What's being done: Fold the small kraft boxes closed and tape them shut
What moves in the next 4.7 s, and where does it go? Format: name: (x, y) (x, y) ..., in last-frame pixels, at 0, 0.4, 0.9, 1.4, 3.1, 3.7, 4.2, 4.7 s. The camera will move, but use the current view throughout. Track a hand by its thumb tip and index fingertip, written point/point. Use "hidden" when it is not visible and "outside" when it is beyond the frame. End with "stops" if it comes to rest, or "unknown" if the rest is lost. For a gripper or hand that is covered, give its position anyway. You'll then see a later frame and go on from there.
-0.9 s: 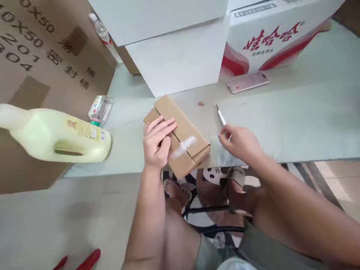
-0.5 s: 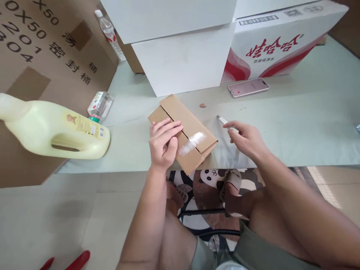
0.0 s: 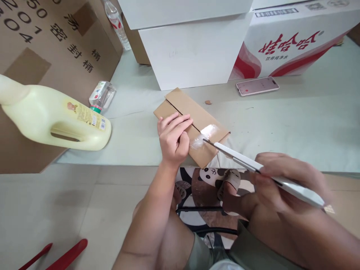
white utility knife: (242, 142) (253, 171) (238, 158) (256, 165) (233, 124) stops
small kraft box: (192, 127) (192, 127) (190, 128) (192, 128) (189, 113) (192, 117) (187, 133) (184, 129)
left hand: (183, 130)/(195, 122) (183, 130)/(196, 122) (184, 130)/(196, 122) (186, 130)/(199, 124) (170, 126)/(164, 121) (170, 125)/(168, 118) unknown

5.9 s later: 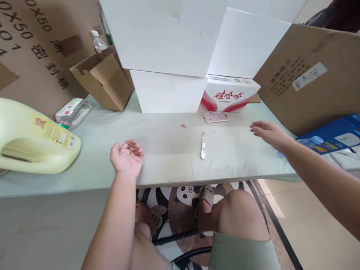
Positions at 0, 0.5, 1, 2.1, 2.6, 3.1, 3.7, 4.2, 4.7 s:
small kraft box: (104, 81) (104, 81) (104, 81) (181, 156) (171, 158) (166, 156) (169, 160) (157, 153) (177, 134)
left hand: (120, 142)/(131, 143) (92, 153)/(104, 153) (68, 161)/(76, 160) (96, 162)/(121, 147) (132, 141)/(131, 140) (133, 144)/(140, 139) (147, 146)/(152, 138) (122, 146)/(129, 136) (159, 146)/(168, 157)
right hand: (248, 126)/(251, 125) outside (48, 135)/(38, 128) (187, 162)/(185, 161) (194, 154)/(195, 145) (210, 150)/(205, 138) (200, 164)/(190, 160) (203, 149)/(195, 146) (202, 161)/(198, 141)

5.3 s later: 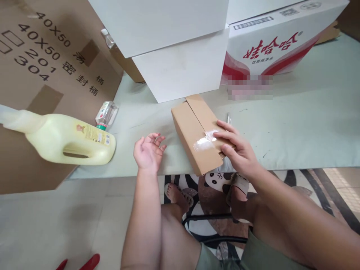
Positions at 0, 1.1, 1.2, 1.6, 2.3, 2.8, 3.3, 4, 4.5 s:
white utility knife: (229, 120) (229, 120) (229, 120) (229, 120) (228, 131) (233, 119) (251, 154) (249, 167) (232, 160)
small kraft box: (200, 133) (196, 135) (196, 135) (196, 136) (189, 144) (190, 142) (193, 139) stops
left hand: (142, 137)/(154, 137) (157, 136)/(165, 127) (156, 135)/(162, 125) (153, 134)/(143, 122) (181, 145)/(191, 138) (182, 145)/(194, 136) (186, 143)/(192, 134) stops
right hand: (219, 145)/(211, 136) (217, 148)/(209, 139) (217, 148)/(209, 139) (217, 148)/(209, 139) (227, 135)/(228, 124) (235, 132)/(229, 123) (246, 151)/(252, 148) (244, 166)/(232, 171) (227, 162)/(218, 167)

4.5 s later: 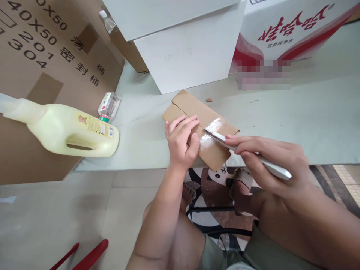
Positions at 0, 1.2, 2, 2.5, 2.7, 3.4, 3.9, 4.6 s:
white utility knife: (247, 153) (310, 150) (248, 133) stops
small kraft box: (201, 130) (194, 127) (177, 132) (191, 133) (199, 138) (218, 140) (198, 159) (190, 145)
left hand: (194, 134)/(200, 125) (184, 130)/(189, 120) (160, 152)/(155, 149) (169, 163)/(166, 156) (178, 179)/(177, 171) (188, 172)/(183, 162) (170, 167)/(175, 164) (162, 166)/(165, 159)
right hand: (242, 154)/(233, 160) (316, 154)/(289, 154) (223, 157)/(218, 141) (241, 166)/(231, 145) (256, 164)/(258, 151) (302, 137)/(287, 141) (270, 154)/(260, 146) (279, 173)/(260, 161)

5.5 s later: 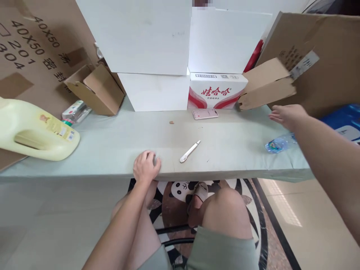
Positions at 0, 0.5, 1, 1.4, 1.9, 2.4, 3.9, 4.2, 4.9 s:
small kraft box: (212, 119) (238, 102) stops
small kraft box: (97, 89) (97, 89) (97, 89) (101, 100) (146, 147) (159, 140) (157, 127) (162, 129) (154, 141)
left hand: (157, 159)/(156, 156) (157, 161)/(156, 158) (130, 156)/(137, 142) (121, 149)/(125, 143) (58, 149)/(73, 141) (95, 140)/(114, 133) (133, 139)/(147, 141) (145, 139)/(155, 140) (137, 143)/(148, 136)

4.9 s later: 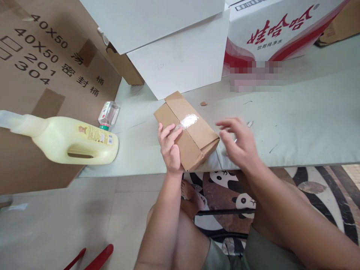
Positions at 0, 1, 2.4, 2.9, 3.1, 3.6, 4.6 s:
white utility knife: (250, 124) (239, 94) (187, 134) (191, 134) (200, 138) (237, 109) (232, 121)
small kraft box: (187, 130) (188, 131) (186, 129) (189, 125) (191, 126) (184, 130) (185, 119)
left hand: (173, 144)/(183, 129) (176, 147)/(185, 129) (181, 146)/(185, 134) (180, 144)/(185, 135) (180, 144)/(184, 135) (171, 145)/(173, 134) (154, 141)/(150, 132)
right hand: (219, 130)/(213, 127) (234, 122)/(242, 110) (195, 157)/(182, 158) (202, 158)/(185, 161) (205, 157)/(192, 163) (239, 129)/(225, 134) (208, 141)/(208, 123)

